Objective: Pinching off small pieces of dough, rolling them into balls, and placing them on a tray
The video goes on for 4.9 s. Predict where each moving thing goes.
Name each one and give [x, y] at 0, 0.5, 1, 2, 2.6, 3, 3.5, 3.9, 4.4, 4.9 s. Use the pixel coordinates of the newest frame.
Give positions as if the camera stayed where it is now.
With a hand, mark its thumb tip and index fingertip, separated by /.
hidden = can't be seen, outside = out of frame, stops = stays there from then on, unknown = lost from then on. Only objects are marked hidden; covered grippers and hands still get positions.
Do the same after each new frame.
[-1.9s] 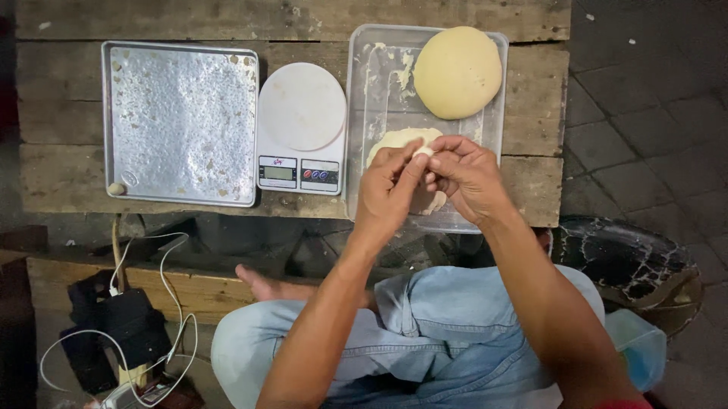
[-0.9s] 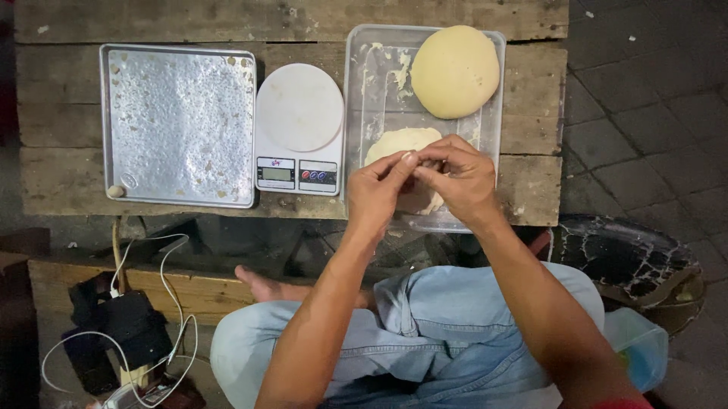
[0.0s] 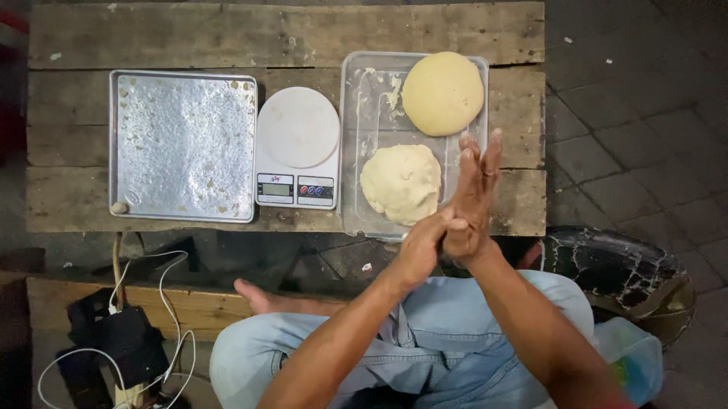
left hand: [448, 221]/[463, 216] [437, 224]/[448, 207] [442, 202]/[459, 200] [428, 245]/[419, 172] [435, 212]/[431, 186] [392, 224]/[401, 168] [360, 201]/[400, 155] [357, 173]/[422, 146] [370, 170]/[426, 157] [388, 173]/[422, 165]
right hand: [452, 232]/[459, 155] [446, 214]/[461, 143] [441, 209]/[456, 142] [415, 234]/[419, 164] [411, 235]/[414, 159] [392, 239]/[397, 190] [376, 259]/[377, 182] [396, 235]/[402, 162] [395, 232]/[401, 159] [387, 239]/[386, 164]

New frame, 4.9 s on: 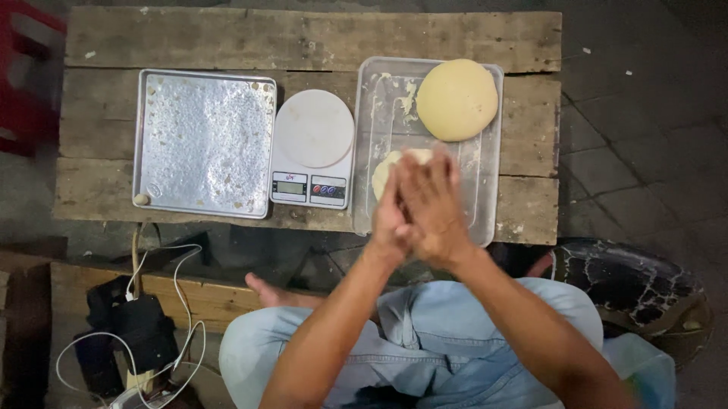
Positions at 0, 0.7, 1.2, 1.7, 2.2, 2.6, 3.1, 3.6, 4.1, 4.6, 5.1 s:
small dough ball: hidden hidden [354, 187] [136, 204] [148, 206] stops
small dough piece: hidden hidden hidden hidden hidden hidden hidden hidden hidden [434, 180] [423, 170]
left hand: [397, 172]/[431, 165] [421, 187]/[435, 175] [365, 186]/[358, 171] [141, 203]/[131, 195] [153, 201]/[145, 194] [150, 216]/[139, 193] [217, 180]/[188, 148] [417, 196]/[398, 158] [433, 206]/[419, 163] [431, 203]/[417, 163] [422, 186]/[402, 148]
right hand: [395, 235]/[396, 162] [404, 218]/[409, 143] [439, 171]/[453, 121] [441, 158]/[449, 120] [442, 157]/[448, 121] [438, 159]/[448, 123] [446, 161]/[443, 155] [421, 186]/[429, 161] [421, 178]/[426, 170] [426, 187]/[432, 175] [451, 161]/[451, 138]

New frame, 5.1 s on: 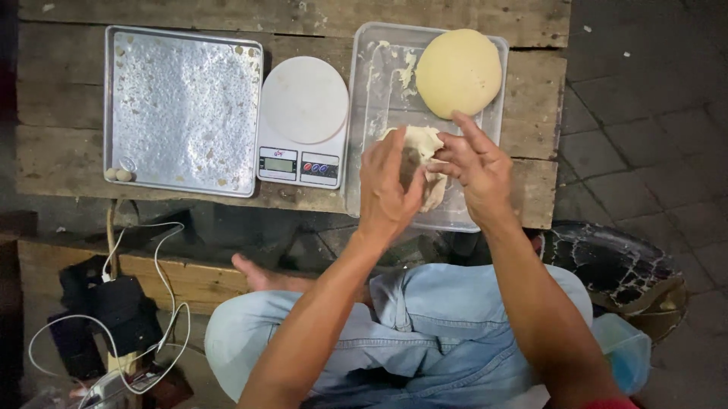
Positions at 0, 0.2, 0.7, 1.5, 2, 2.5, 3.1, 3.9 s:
small dough piece: [425, 151] [412, 149] [412, 142] [417, 152] [416, 147] [332, 121] [322, 121] [328, 120]
left hand: [425, 169]/[405, 126] [422, 160]/[403, 133] [397, 150]/[395, 134] [411, 158]/[406, 141] [406, 151]/[405, 136] [339, 121]/[333, 113] [314, 126]/[310, 113] [331, 123]/[330, 116]
right hand: [457, 142]/[457, 117] [464, 153]/[444, 124] [433, 156]/[442, 130] [423, 159]/[429, 152] [438, 151]/[440, 143] [436, 154]/[443, 147] [425, 163]/[427, 161] [425, 154]/[426, 148]

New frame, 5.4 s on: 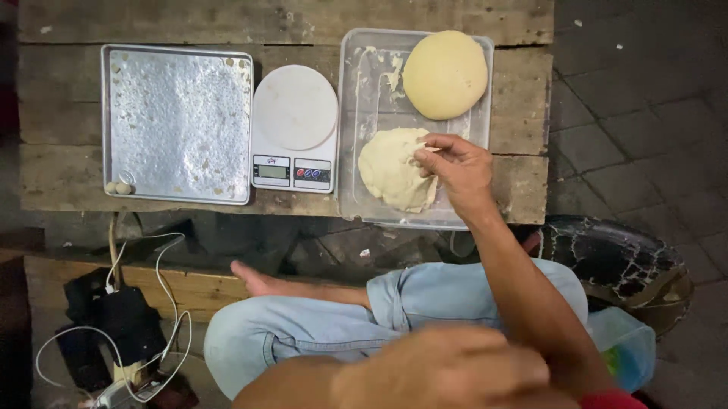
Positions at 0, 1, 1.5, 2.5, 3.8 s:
left hand: [521, 405]/[518, 390] outside [510, 365]/[510, 367] [398, 152]/[398, 147] [401, 157]/[398, 145]
right hand: [419, 152]/[423, 142] [428, 139]/[432, 131] [435, 131]/[439, 125] [418, 158]/[417, 148] [416, 155]/[415, 152]

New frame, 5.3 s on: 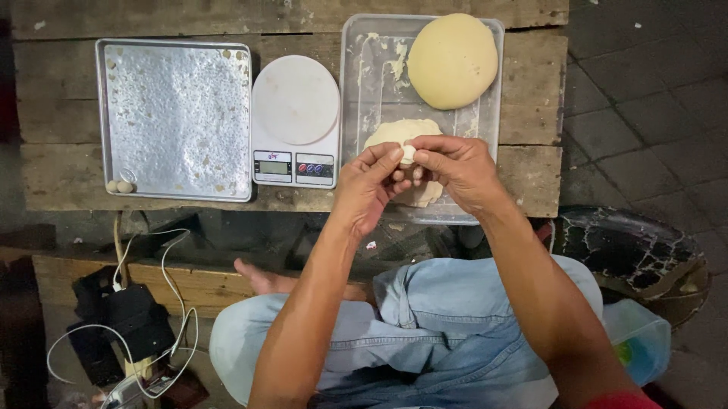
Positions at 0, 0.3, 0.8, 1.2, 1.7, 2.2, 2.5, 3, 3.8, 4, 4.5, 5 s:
left hand: [399, 152]/[401, 145] [410, 154]/[402, 142] [399, 154]/[402, 151] [408, 153]/[406, 142] [398, 150]/[402, 151] [399, 152]/[395, 141] [411, 153]/[406, 151] [437, 183]/[451, 169] [409, 265]/[443, 252] [402, 303]/[445, 272] outside/[401, 341] [533, 309]/[635, 310]
right hand: [416, 154]/[415, 142] [417, 147]/[419, 143] [417, 157]/[414, 151] [408, 156]/[413, 144] [415, 156]/[415, 152] [403, 166]/[408, 141] [411, 160]/[414, 150] [433, 160]/[423, 111] [403, 359]/[408, 289] [397, 403]/[403, 325] outside/[409, 351] outside/[586, 373]

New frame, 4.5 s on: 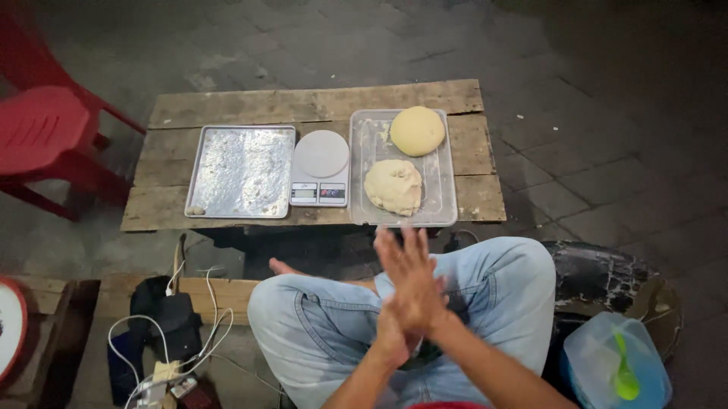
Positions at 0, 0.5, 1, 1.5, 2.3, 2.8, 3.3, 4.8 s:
left hand: [392, 300]/[392, 258] [457, 195]/[505, 183] [464, 120]/[490, 75] [403, 206]/[412, 193] [392, 180]/[392, 156] [390, 189]/[396, 162] [393, 180]/[388, 151] [414, 198]/[419, 198]
right hand: [395, 290]/[394, 235] [447, 225]/[452, 155] [483, 138]/[491, 79] [381, 193]/[385, 155] [380, 174]/[381, 137] [398, 163]/[400, 129] [380, 182]/[375, 147] [394, 168]/[395, 131]

